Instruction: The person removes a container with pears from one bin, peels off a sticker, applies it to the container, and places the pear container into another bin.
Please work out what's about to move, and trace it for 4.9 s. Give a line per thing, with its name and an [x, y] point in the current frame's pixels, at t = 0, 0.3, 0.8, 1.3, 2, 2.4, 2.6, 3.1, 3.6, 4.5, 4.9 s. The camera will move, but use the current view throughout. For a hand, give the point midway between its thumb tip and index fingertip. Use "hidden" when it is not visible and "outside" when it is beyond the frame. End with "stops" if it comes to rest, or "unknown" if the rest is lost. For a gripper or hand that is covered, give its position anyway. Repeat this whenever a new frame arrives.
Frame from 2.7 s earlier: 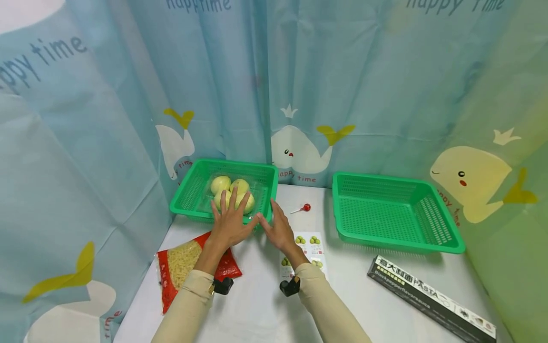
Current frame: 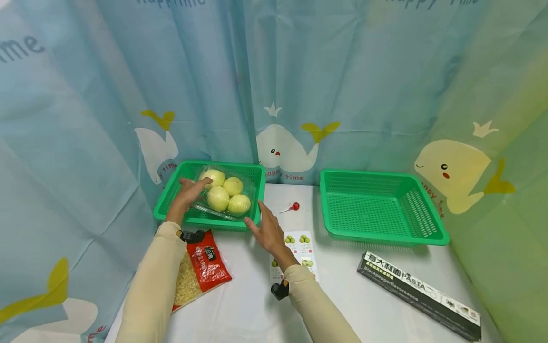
clear plastic container of pears: [225, 191] [220, 190] [210, 195] [215, 229] [266, 275] [275, 274] stops
left hand: [206, 178] [204, 176] [184, 189] [185, 227] [242, 263] [251, 263] [253, 262] [254, 258] [257, 256] [261, 249] [261, 249]
right hand: [263, 209] [263, 209] [264, 209] [269, 211] [315, 247] [321, 258] [322, 257] [325, 254] stops

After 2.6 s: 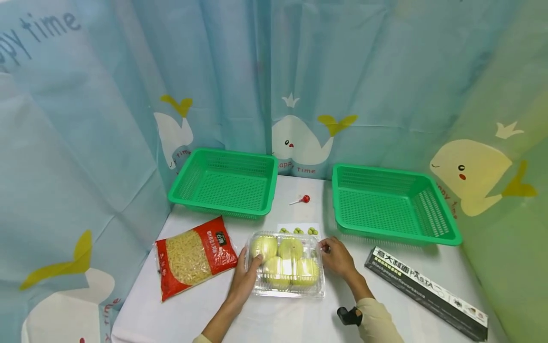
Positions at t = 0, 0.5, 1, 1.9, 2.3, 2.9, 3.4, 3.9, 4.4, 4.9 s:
white pear label sticker: hidden hidden hidden hidden hidden [305, 240] [289, 250] stops
left hand: [262, 250] [263, 247] [266, 245] [270, 239] [271, 239] [273, 237] [274, 237] [285, 240] stops
right hand: [330, 250] [333, 248] [332, 249] [334, 250] [336, 247] [320, 233] [301, 244] [302, 242] [303, 239] [303, 237]

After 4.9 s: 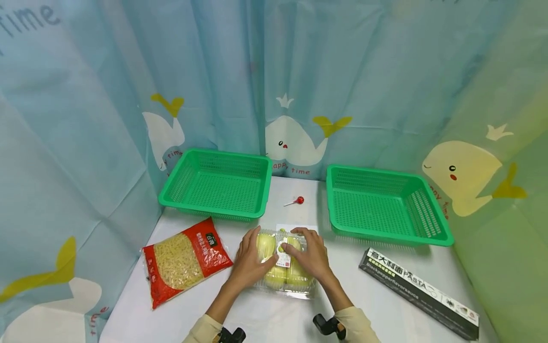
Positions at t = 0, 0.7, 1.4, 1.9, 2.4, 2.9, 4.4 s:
clear plastic container of pears: [283, 261] [283, 262] [282, 259] [291, 257] [354, 251] [405, 220] hidden
white pear label sticker: [283, 253] [284, 253] [280, 254] [288, 253] [354, 246] [407, 210] hidden
left hand: [278, 241] [278, 234] [267, 231] [265, 225] [311, 215] [346, 208] unknown
right hand: [297, 239] [301, 237] [321, 251] [333, 244] [404, 237] [465, 215] unknown

